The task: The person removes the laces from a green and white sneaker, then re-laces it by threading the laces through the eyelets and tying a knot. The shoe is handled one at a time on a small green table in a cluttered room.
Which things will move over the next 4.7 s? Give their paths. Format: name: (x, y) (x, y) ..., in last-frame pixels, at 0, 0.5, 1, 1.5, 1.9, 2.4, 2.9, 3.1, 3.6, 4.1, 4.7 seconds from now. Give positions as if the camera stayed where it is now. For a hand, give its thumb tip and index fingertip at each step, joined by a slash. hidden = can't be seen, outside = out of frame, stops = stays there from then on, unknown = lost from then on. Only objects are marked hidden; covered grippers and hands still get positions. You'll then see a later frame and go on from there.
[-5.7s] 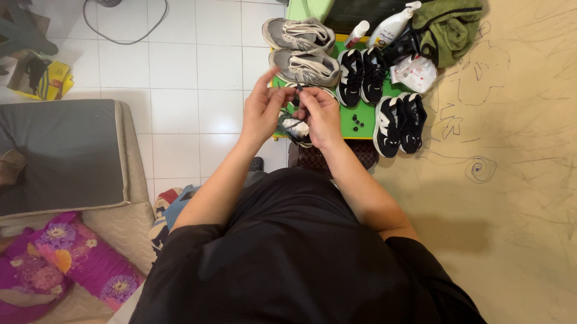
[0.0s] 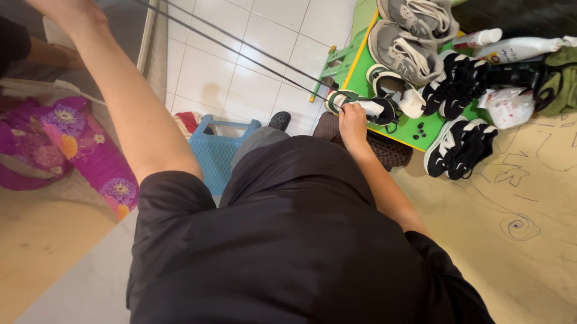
green and white sneaker: (362, 107) (353, 108) (344, 101) (307, 105) (301, 123) (291, 123) (288, 123) (287, 122) (257, 136) (163, 170) (212, 143)
dark green shoelace: hidden hidden (231, 61) (299, 94) (292, 110) (284, 112) (279, 110) (279, 108) (288, 84) (257, 85) (279, 122)
right hand: (340, 111)/(343, 108) (348, 104)/(348, 97) (347, 96)/(349, 95) (313, 92)/(311, 81) (306, 115)/(304, 104) (304, 118)/(301, 104) (291, 94)/(293, 92) (294, 87)/(296, 88) (332, 40)/(332, 47) (352, 38)/(348, 39) (333, 89)/(330, 81)

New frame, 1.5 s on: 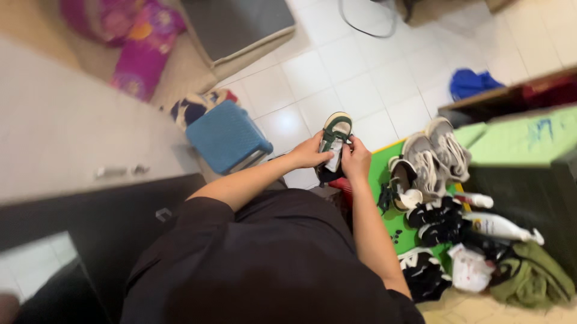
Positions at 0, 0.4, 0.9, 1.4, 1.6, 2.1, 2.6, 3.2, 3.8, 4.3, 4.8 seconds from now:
green and white sneaker: (334, 146) (325, 149) (323, 140) (318, 140) (318, 139) (291, 129) (220, 80) (264, 102) (307, 135) (317, 129) (328, 155)
dark green shoelace: (336, 135) (328, 135) (327, 128) (322, 127) (323, 126) (334, 124) (312, 109) (306, 140) (318, 168) (335, 137) (326, 129)
left hand: (333, 153)/(326, 128) (318, 150)/(311, 139) (312, 138)/(310, 134) (303, 140)/(304, 135) (302, 140)/(302, 135) (275, 120)/(273, 115) (201, 76)/(201, 68) (253, 90)/(255, 86) (302, 121)/(306, 117) (310, 119)/(309, 116) (328, 146)/(332, 140)
right hand: (345, 142)/(349, 135) (334, 145)/(339, 139) (334, 144)/(341, 134) (336, 127)/(336, 128) (340, 126)/(340, 128) (382, 123)/(379, 128) (390, 137)/(388, 135) (359, 150)/(360, 145) (347, 157)/(350, 146) (349, 127)/(349, 123) (330, 120)/(330, 117)

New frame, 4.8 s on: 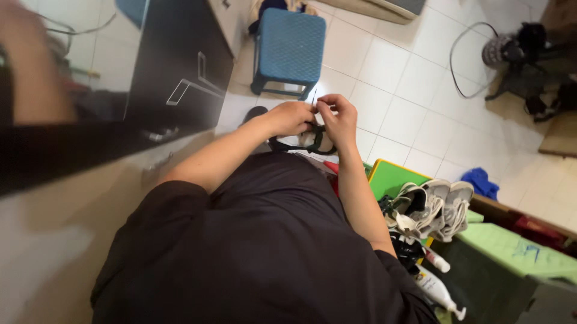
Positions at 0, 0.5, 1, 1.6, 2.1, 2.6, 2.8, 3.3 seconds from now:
green and white sneaker: (305, 139) (285, 62) (282, 37) (273, 15) outside outside outside outside
dark green shoelace: (315, 112) (283, 53) (282, 27) (271, 5) outside outside outside outside
light gray wardrobe door: (233, 20) (233, 20) outside outside outside outside outside outside
blue plastic stool: (289, 51) (289, 51) (289, 51) outside outside outside outside outside
left hand: (309, 129)/(315, 126) (271, 61)/(273, 53) (268, 35)/(263, 29) (258, 13)/(251, 6) outside outside outside outside
right hand: (322, 105)/(323, 103) (288, 20)/(287, 11) outside outside outside outside outside outside

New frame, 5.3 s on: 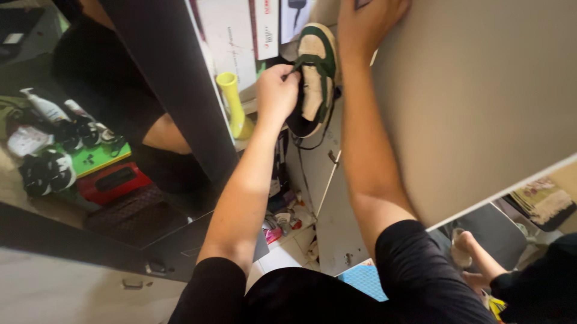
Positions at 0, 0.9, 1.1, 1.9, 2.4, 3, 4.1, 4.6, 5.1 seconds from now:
green and white sneaker: (312, 81) (295, 230) (356, 318) outside outside outside outside outside outside
dark green shoelace: (312, 63) (351, 248) (362, 303) outside outside outside outside outside outside
light gray wardrobe door: (469, 112) (469, 112) (469, 112) (388, 226) (336, 231) (216, 171) stops
white and blue printed carton: (296, 20) (340, 238) outside outside outside hidden hidden hidden hidden
left hand: (296, 71)/(297, 70) (286, 198)/(289, 185) (339, 298)/(346, 289) outside outside outside outside outside outside
right hand: outside (317, 290)/(372, 282) outside outside outside outside outside outside outside

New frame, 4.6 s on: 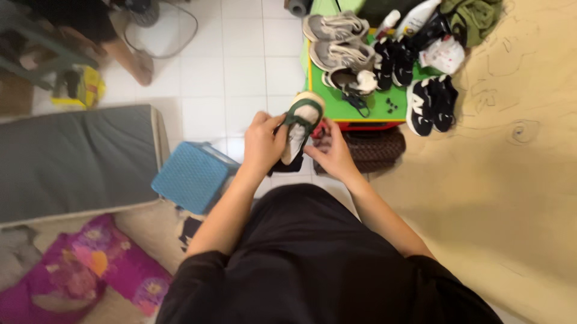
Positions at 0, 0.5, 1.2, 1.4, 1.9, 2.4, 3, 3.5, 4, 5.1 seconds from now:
green and white sneaker: (298, 130) (354, 111) (325, 101) (329, 101) (303, 86) (257, 44) (243, 39) (282, 57) (300, 73) (307, 114)
dark green shoelace: (300, 122) (325, 117) (326, 89) (330, 92) (323, 107) (320, 89) (320, 96) (339, 102) (332, 132) (336, 137)
left hand: (284, 122)/(284, 114) (305, 103)/(304, 97) (312, 127)/(300, 95) (319, 118)/(312, 89) (282, 86)/(284, 79) (237, 49)/(238, 43) (228, 46)/(228, 39) (263, 59)/(262, 52) (280, 72)/(281, 66) (291, 111)/(291, 105)
right hand: (307, 148)/(322, 116) (361, 127)/(363, 100) (331, 115)/(335, 90) (331, 118)/(340, 94) (342, 134)/(339, 126) (372, 143)/(371, 137) (392, 155)/(393, 148) (413, 132)/(419, 117) (381, 129)/(377, 121) (362, 122)/(360, 119)

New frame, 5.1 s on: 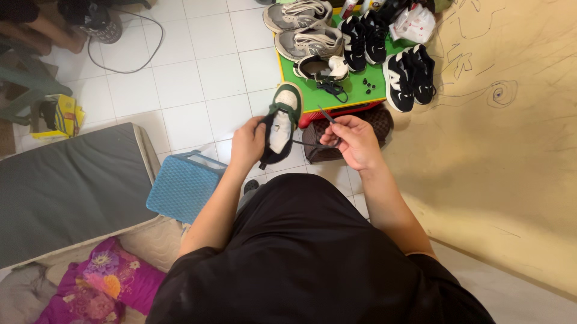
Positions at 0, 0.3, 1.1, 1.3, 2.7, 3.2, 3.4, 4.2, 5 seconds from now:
green and white sneaker: (281, 124) (288, 127) (299, 141) (300, 140) (299, 134) (300, 134) (298, 132) (299, 133) (302, 135)
dark green shoelace: (314, 144) (316, 146) (317, 124) (315, 125) (292, 130) (293, 129) (292, 127) (296, 130) (300, 130)
left hand: (263, 123)/(264, 117) (268, 127)/(268, 121) (290, 141)/(284, 129) (285, 136)/(283, 129) (286, 135)/(283, 131) (286, 135)/(283, 130) (287, 135)/(284, 129) (291, 138)/(289, 133) (294, 140)/(292, 136)
right hand: (338, 126)/(336, 123) (345, 118)/(340, 113) (321, 116)/(324, 117) (331, 114)/(324, 110) (297, 138)/(301, 131) (298, 137)/(302, 133) (298, 137)/(299, 131) (299, 137)/(302, 136) (300, 138)/(304, 135)

